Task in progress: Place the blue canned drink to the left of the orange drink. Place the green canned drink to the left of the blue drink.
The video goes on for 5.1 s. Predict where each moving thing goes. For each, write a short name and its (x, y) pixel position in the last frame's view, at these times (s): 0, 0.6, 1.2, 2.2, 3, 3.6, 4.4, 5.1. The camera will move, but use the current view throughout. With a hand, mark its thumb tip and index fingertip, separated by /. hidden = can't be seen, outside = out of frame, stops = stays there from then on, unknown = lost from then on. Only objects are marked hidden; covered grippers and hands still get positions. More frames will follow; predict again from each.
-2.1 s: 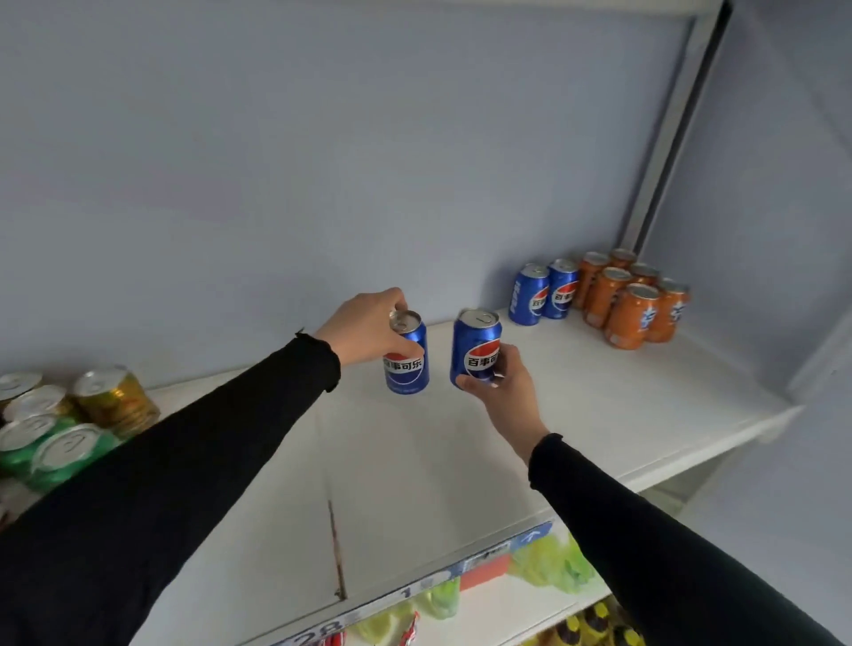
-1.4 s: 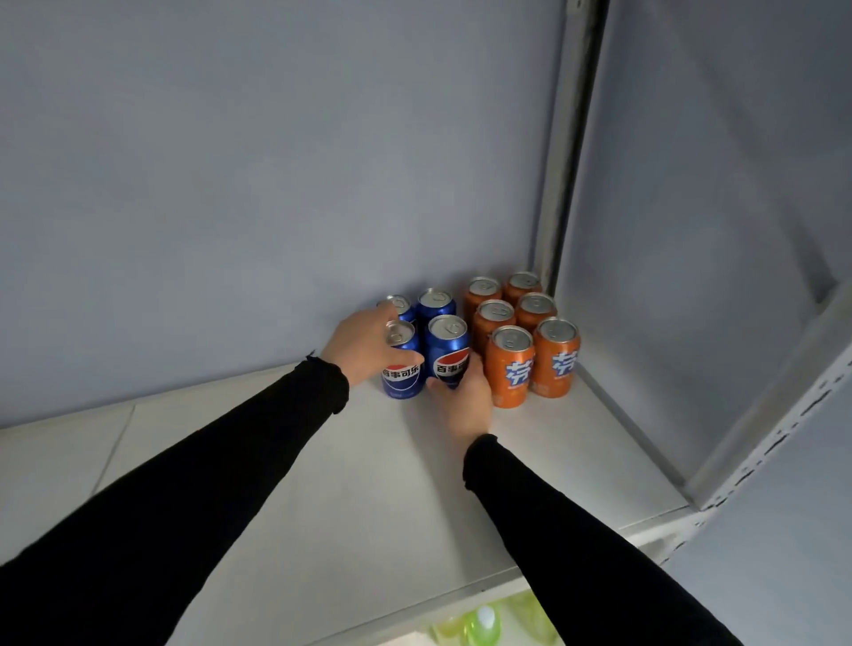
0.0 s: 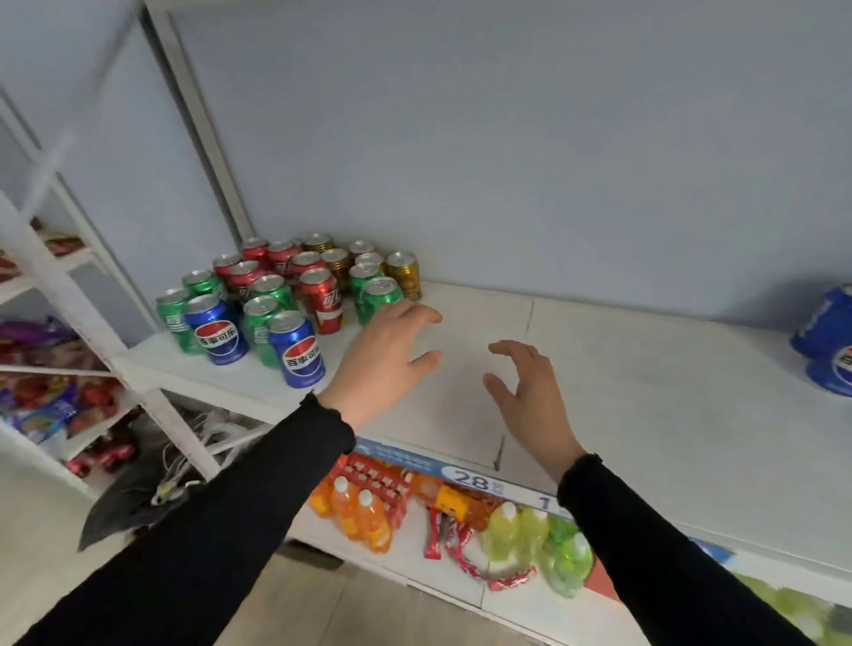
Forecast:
blue Pepsi can: (217, 330) (204, 324) (200, 334) outside outside outside outside outside
blue Pepsi can: (297, 349) (297, 349) (332, 341) outside outside outside hidden hidden
left hand: (441, 350)/(440, 316) (225, 325)/(206, 283) (225, 347)/(236, 313) outside outside outside (488, 366)/(483, 328) (275, 331)/(272, 278)
right hand: (490, 378)/(490, 351) (291, 385)/(317, 334) (308, 372)/(338, 342) outside outside outside (541, 371)/(544, 363) (366, 332)/(393, 310)

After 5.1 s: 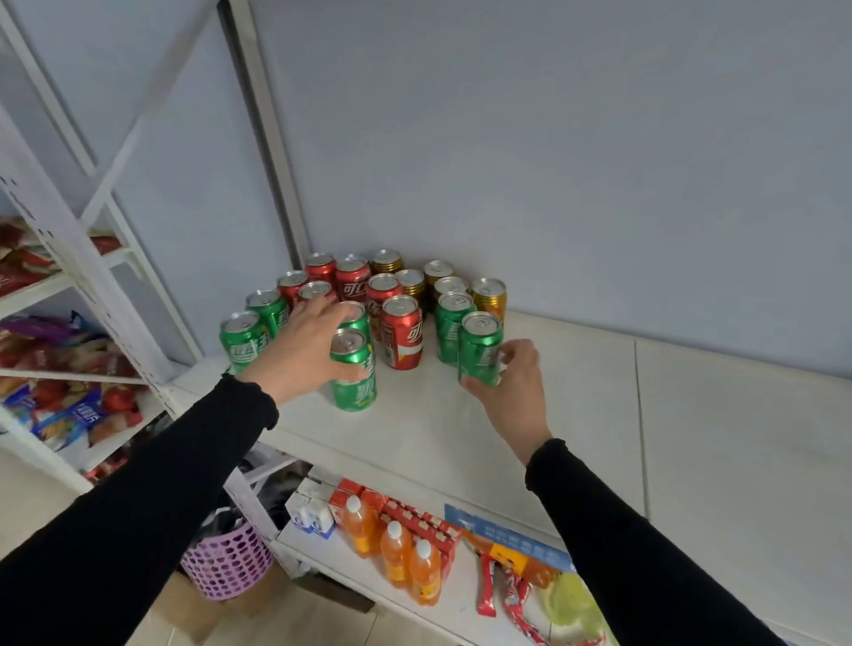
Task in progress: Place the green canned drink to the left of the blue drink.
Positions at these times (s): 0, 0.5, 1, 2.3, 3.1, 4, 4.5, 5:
green Sprite can: (351, 370) (346, 365) (517, 369) outside outside stops
green Sprite can: (479, 349) (477, 353) (616, 383) outside outside stops
green Sprite can: (354, 318) (354, 318) (354, 318) (354, 318) (354, 318) (348, 339) (363, 329) (666, 353)
green Sprite can: (453, 325) (453, 325) (453, 325) (453, 325) (453, 325) (450, 324) (477, 322) (807, 400)
left hand: (366, 374)/(361, 310) (362, 385)/(366, 331) (523, 392)/(545, 335) outside (668, 361)/(663, 333) (341, 350)/(361, 299) (375, 341)/(385, 304) (680, 371)/(692, 323)
right hand: (466, 378)/(497, 353) (451, 376)/(481, 350) (573, 410)/(612, 394) outside (705, 393)/(705, 363) (433, 346)/(464, 309) (461, 350)/(491, 331) (752, 424)/(816, 411)

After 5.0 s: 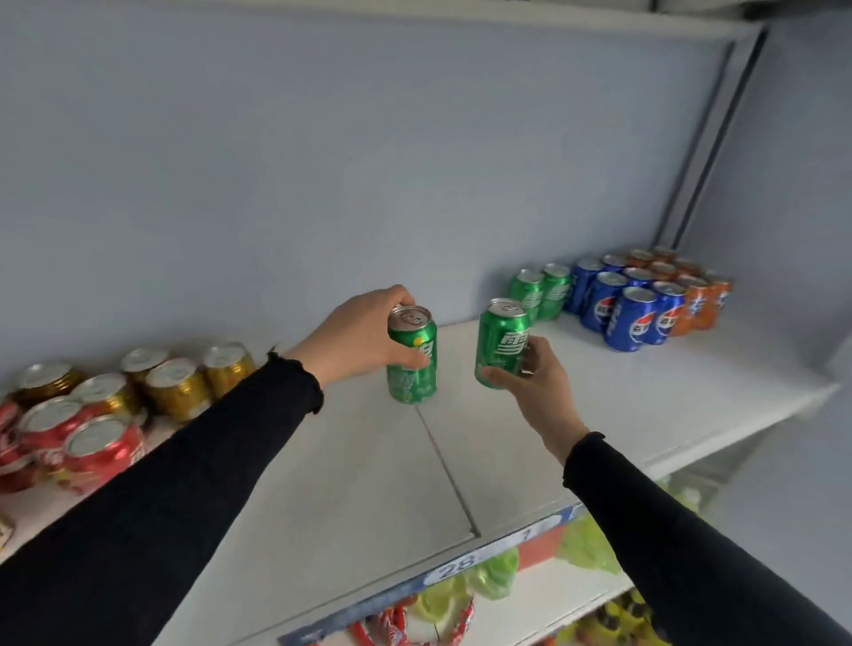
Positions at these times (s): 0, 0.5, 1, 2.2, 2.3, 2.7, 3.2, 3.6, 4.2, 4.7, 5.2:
green Sprite can: (411, 354) (550, 316) (541, 316) hidden hidden hidden hidden (540, 309) stops
green Sprite can: (502, 344) (580, 309) (567, 307) hidden hidden hidden hidden (573, 300) stops
green Sprite can: outside outside outside outside outside outside outside outside (486, 413) (562, 350) (557, 342)
green Sprite can: outside outside outside outside outside outside outside (63, 566) (602, 425) (624, 342) (606, 328)
left hand: (427, 362)/(417, 320) (574, 318)/(554, 278) (563, 316)/(545, 280) (156, 490)/(141, 454) (53, 522)/(33, 482) outside outside outside (511, 438)/(503, 378) (584, 360)/(587, 314) (577, 346)/(580, 301)
right hand: (484, 374)/(508, 346) (574, 332)/(585, 312) (563, 329)/(576, 305) (210, 465)/(193, 448) (126, 515)/(107, 498) outside outside (10, 636)/(85, 560) (580, 462)/(605, 427) (611, 367)/(627, 344) (597, 349)/(618, 331)

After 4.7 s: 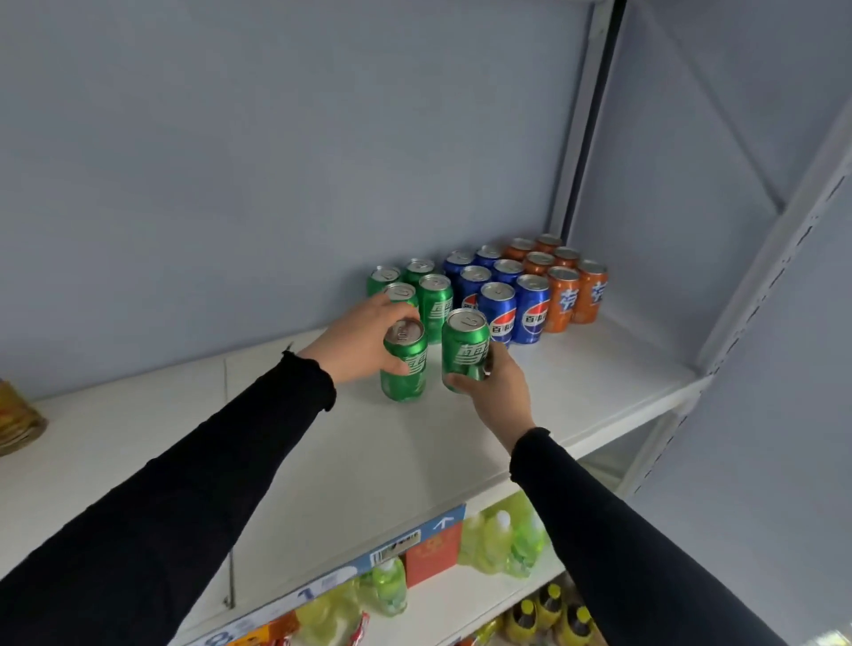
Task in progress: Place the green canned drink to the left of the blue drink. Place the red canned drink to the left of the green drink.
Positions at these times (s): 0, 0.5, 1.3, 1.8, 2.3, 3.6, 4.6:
green Sprite can: (403, 360) (417, 345) stops
green Sprite can: (465, 349) (460, 330) stops
red Coca-Cola can: outside outside outside outside outside (274, 351) (303, 319)
red Coca-Cola can: outside outside outside outside outside (338, 327) (345, 308)
left hand: (408, 374)/(419, 319) (419, 354)/(429, 302) (328, 388)/(306, 351) outside outside (266, 352)/(270, 317) (291, 325)/(280, 279)
right hand: (447, 378)/(470, 351) (445, 356)/(473, 334) (384, 375)/(399, 355) (9, 490)/(34, 459) outside (313, 346)/(340, 323) (321, 345)/(348, 305)

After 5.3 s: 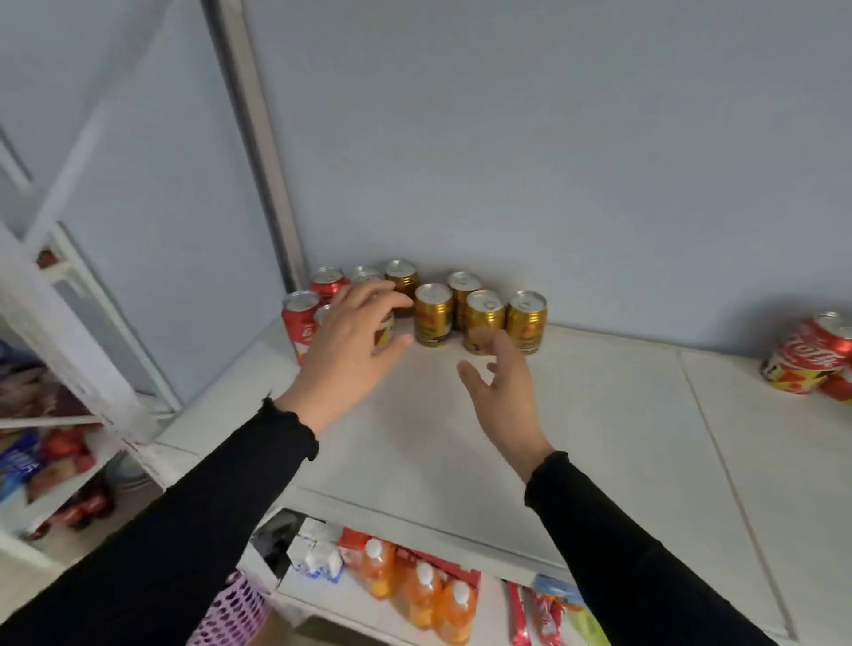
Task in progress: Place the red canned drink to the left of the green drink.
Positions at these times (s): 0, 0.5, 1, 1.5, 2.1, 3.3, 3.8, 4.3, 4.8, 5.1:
red Coca-Cola can: (301, 322) (306, 328) (349, 328) (668, 369) (837, 390) (837, 376) stops
red Coca-Cola can: (325, 317) (340, 339) (419, 334) (777, 389) outside hidden hidden outside stops
red Coca-Cola can: (329, 285) (329, 285) (329, 285) (329, 285) (329, 285) (329, 285) (336, 304) (376, 327) (750, 406) outside
red Coca-Cola can: (366, 280) (366, 280) (366, 280) (366, 280) (366, 280) (366, 280) (370, 304) (433, 322) outside outside
left hand: (405, 335)/(408, 305) (317, 347)/(305, 284) (366, 344)/(360, 288) (693, 396)/(689, 329) outside (413, 341)/(410, 303) (347, 320)/(341, 264) (380, 343)/(398, 286) (747, 425)/(789, 370) outside
right hand: (461, 364)/(469, 337) (325, 375)/(348, 323) (390, 354)/(426, 319) (732, 409)/(780, 386) outside (451, 368)/(453, 341) (353, 332)/(387, 303) (412, 343)/(446, 317) (813, 450)/outside outside

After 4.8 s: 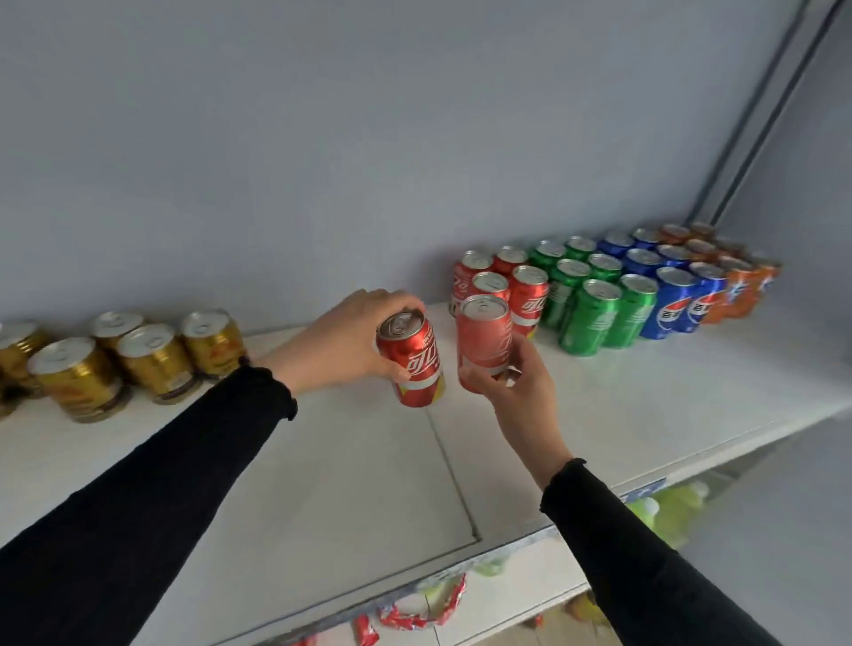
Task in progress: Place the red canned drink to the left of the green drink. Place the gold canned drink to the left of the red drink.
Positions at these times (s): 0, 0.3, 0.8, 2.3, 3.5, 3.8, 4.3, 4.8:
red Coca-Cola can: (411, 358) (500, 343) stops
red Coca-Cola can: (483, 342) (558, 333) (551, 326) (549, 328) (549, 328) (549, 328) (549, 328) hidden
gold can: (158, 362) (158, 362) (158, 362) (162, 372) (389, 312) (387, 311) (380, 308) (380, 308)
gold can: (214, 344) (214, 344) (214, 344) (241, 346) (427, 300) stops
left hand: (410, 377)/(425, 317) (506, 354)/(522, 303) (522, 339)/(527, 289) (156, 383)/(172, 334) (395, 316)/(402, 284) (383, 318)/(392, 262) (206, 355)/(183, 306) (84, 381)/(57, 326)
right hand: (463, 375)/(490, 339) (540, 358)/(564, 327) (549, 353)/(572, 326) (218, 371)/(246, 338) (411, 314)/(442, 283) (417, 315)/(449, 285) (268, 352)/(278, 303) (124, 374)/(162, 327)

